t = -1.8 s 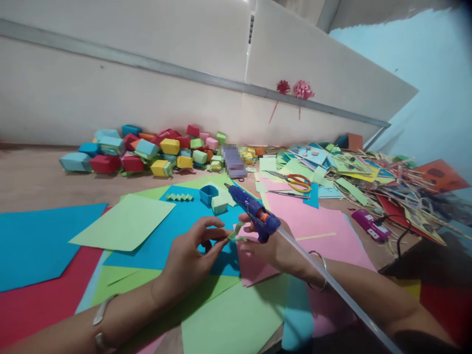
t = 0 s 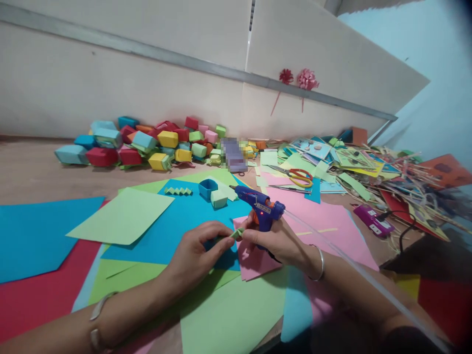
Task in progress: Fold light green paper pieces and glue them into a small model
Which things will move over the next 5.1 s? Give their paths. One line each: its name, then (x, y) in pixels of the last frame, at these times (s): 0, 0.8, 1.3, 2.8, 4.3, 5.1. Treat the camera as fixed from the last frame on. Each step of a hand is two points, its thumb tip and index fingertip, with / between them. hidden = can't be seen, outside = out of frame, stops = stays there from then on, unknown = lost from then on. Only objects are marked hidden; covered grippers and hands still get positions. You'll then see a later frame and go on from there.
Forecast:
blue hot glue gun: (260, 206) (254, 209) (260, 219) (262, 216) (268, 205) (256, 214)
small light green paper strip: (237, 234) (237, 237) (218, 212) (223, 214) (237, 234) (241, 249)
left hand: (233, 237)/(233, 245) (234, 241)/(235, 246) (221, 214)/(213, 205) (221, 217)/(217, 199) (240, 238)/(230, 239) (239, 259)/(250, 248)
right hand: (237, 233)/(245, 230) (236, 241)/(245, 235) (254, 229)/(270, 231) (255, 229)/(265, 231) (249, 227)/(252, 227) (242, 244)/(248, 239)

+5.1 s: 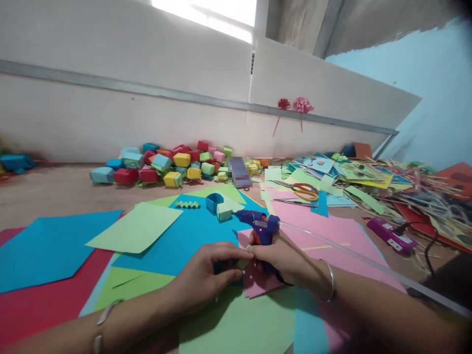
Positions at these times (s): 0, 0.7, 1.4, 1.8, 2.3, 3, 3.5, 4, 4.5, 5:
blue hot glue gun: (260, 223) (259, 223) (269, 228) (266, 234) (266, 235) (307, 198) (315, 206) (323, 213) stops
small light green paper strip: (244, 260) (245, 263) (229, 231) (226, 229) (228, 231) (220, 222) (206, 209) (209, 210) (222, 222) (226, 227)
light green paper box: (224, 212) (224, 212) (224, 212) (224, 212) (224, 212) (224, 212) (224, 212) (234, 211) (241, 212) (234, 222)
left hand: (242, 271)/(254, 260) (246, 269)/(248, 258) (232, 236)/(230, 229) (228, 233)/(229, 225) (227, 234)/(230, 227) (224, 225)/(221, 219) (212, 211)/(207, 205) (214, 214)/(211, 206) (223, 227)/(227, 217) (225, 235)/(227, 216)
right hand: (245, 254)/(252, 249) (243, 251)/(252, 251) (259, 245)/(278, 244) (270, 245)/(281, 249) (272, 246)/(281, 251) (310, 216)/(315, 210) (279, 206)/(274, 197) (239, 219)/(233, 205) (251, 215)/(234, 208) (249, 223)/(226, 207)

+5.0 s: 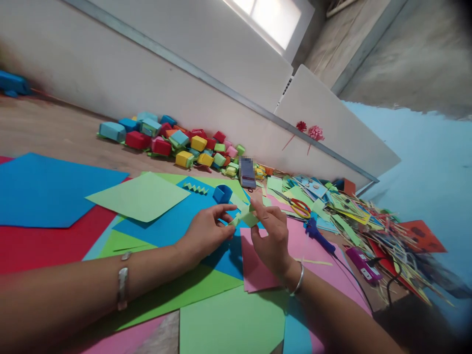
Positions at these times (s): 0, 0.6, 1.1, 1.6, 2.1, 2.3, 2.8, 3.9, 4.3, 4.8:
light green paper box: (251, 217) (249, 213) (254, 213) (248, 231) (251, 228) (252, 215) (246, 219) (244, 224) stops
right hand: (259, 222)/(245, 201) (252, 218)/(240, 202) (266, 223)/(256, 200) (247, 238)/(247, 241) (250, 234)/(247, 236) (248, 225)/(244, 223) (245, 227)/(238, 224) (246, 224)/(237, 230) stops

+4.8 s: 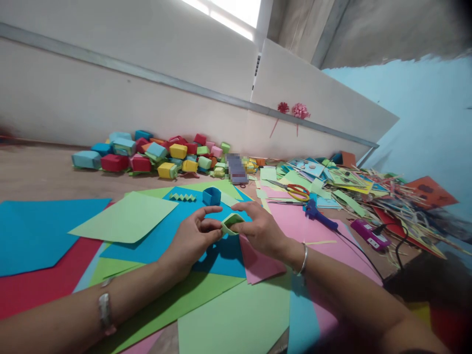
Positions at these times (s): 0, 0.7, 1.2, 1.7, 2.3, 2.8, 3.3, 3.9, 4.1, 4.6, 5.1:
left hand: (232, 228)/(222, 210) (231, 231)/(224, 213) (234, 230)/(226, 213) (232, 223)/(226, 212) (227, 210)/(225, 211) (234, 229)/(224, 218) (236, 235)/(224, 219) (243, 240)/(226, 223) (240, 235)/(226, 220) (237, 237)/(227, 219) (231, 231)/(224, 215)
right hand: (236, 223)/(229, 230) (238, 223)/(230, 231) (239, 230)/(226, 203) (237, 231)/(229, 209) (237, 216)/(235, 212) (235, 231)/(234, 228) (231, 238)/(229, 241) (233, 236)/(230, 245) (234, 234)/(230, 244) (232, 233)/(231, 244) (240, 236)/(231, 207)

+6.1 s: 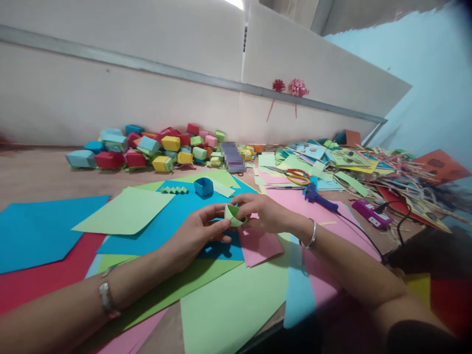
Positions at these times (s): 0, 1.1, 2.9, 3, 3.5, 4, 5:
blue hot glue gun: (316, 197) (316, 197) hidden (313, 192) (321, 162) (271, 210) (271, 212)
light green zigzag paper strip: (175, 191) (175, 191) (176, 187) (183, 189) (223, 207) (221, 212) (223, 212)
left hand: (238, 218)/(236, 209) (233, 217)/(231, 208) (187, 188)/(186, 187) (187, 178)/(186, 176) (227, 202)/(220, 196) (223, 203)/(215, 207) (228, 208)/(220, 207)
right hand: (241, 224)/(239, 227) (238, 215)/(237, 209) unknown

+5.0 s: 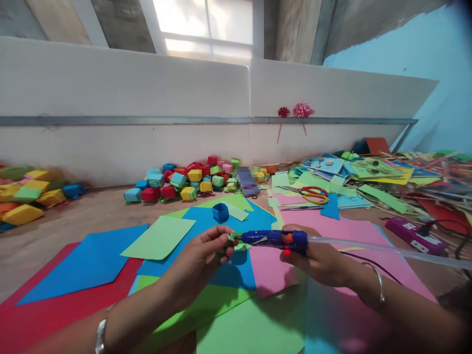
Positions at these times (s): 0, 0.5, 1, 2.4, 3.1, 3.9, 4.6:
blue hot glue gun: (277, 239) (278, 241) (300, 197) (341, 210) stops
light green zigzag paper strip: (231, 241) (232, 242) (233, 240) (246, 214) (234, 246) hidden hidden
left hand: (236, 236)/(230, 234) (236, 235)/(228, 236) (235, 237)/(228, 235) (238, 241)/(230, 226) (235, 252)/(240, 241) (235, 252)/(235, 241) (240, 257)/(236, 247)
right hand: (274, 252)/(287, 253) (276, 253)/(287, 254) (296, 205)/(299, 204) (244, 208)/(254, 204) (242, 242)/(242, 249) (249, 240)/(237, 235) (243, 239)/(241, 243)

